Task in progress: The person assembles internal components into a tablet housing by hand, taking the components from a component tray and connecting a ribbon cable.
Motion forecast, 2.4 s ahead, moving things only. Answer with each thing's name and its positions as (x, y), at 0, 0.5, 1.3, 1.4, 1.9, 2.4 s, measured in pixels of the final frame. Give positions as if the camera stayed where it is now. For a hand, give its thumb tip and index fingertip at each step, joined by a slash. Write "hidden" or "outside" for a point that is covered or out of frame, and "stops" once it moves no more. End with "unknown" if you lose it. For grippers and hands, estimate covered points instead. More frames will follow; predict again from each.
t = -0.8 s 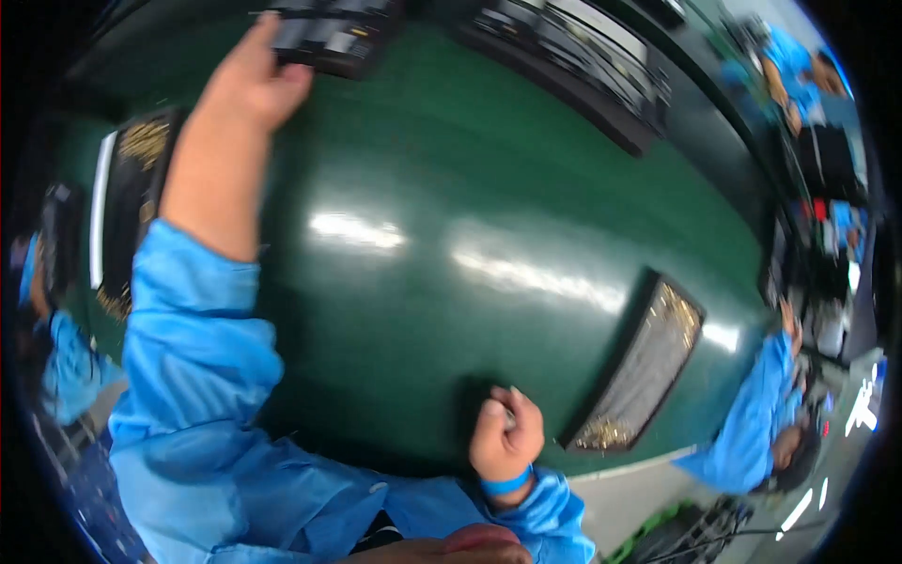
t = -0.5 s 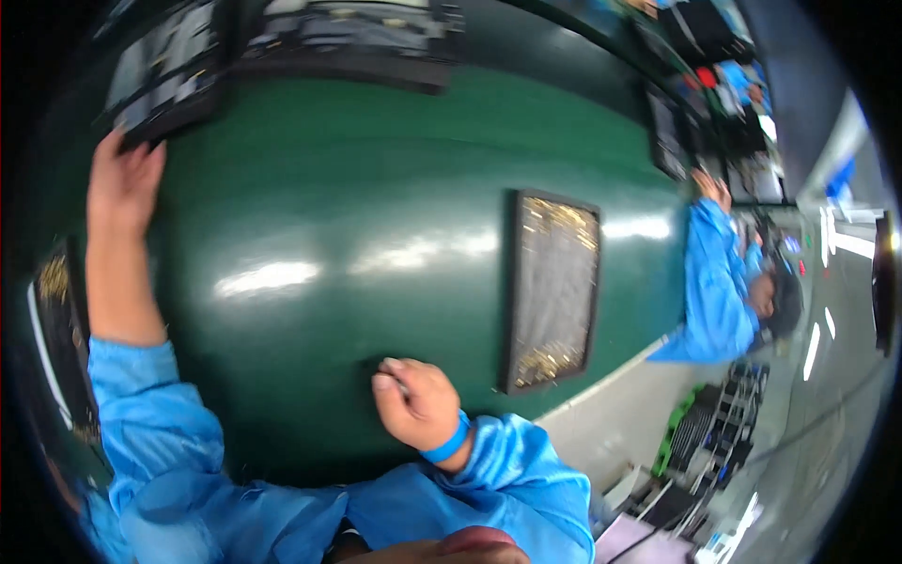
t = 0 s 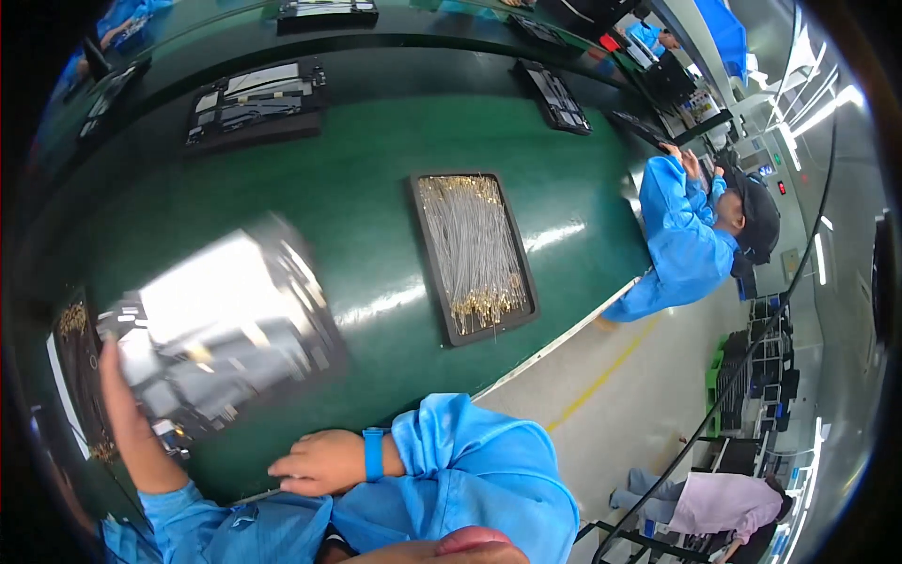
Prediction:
open tablet housing: (225, 333) (280, 354) stops
small gray hand tool: hidden hidden (289, 455) (289, 448) (318, 454) (350, 460)
small beige pointed pick: hidden hidden hidden hidden (235, 453) (283, 456)
left hand: (114, 332)/(131, 320) (83, 368)/(79, 372) (86, 378)/(82, 378) (105, 381)/(98, 375) (229, 452)/(223, 442) (276, 456)/(269, 439)
right hand: (290, 477)/(278, 460) (283, 480)/(273, 465) (278, 465)/(270, 451) (276, 456)/(270, 442) (280, 444)/(279, 443) (302, 440)/(315, 451)

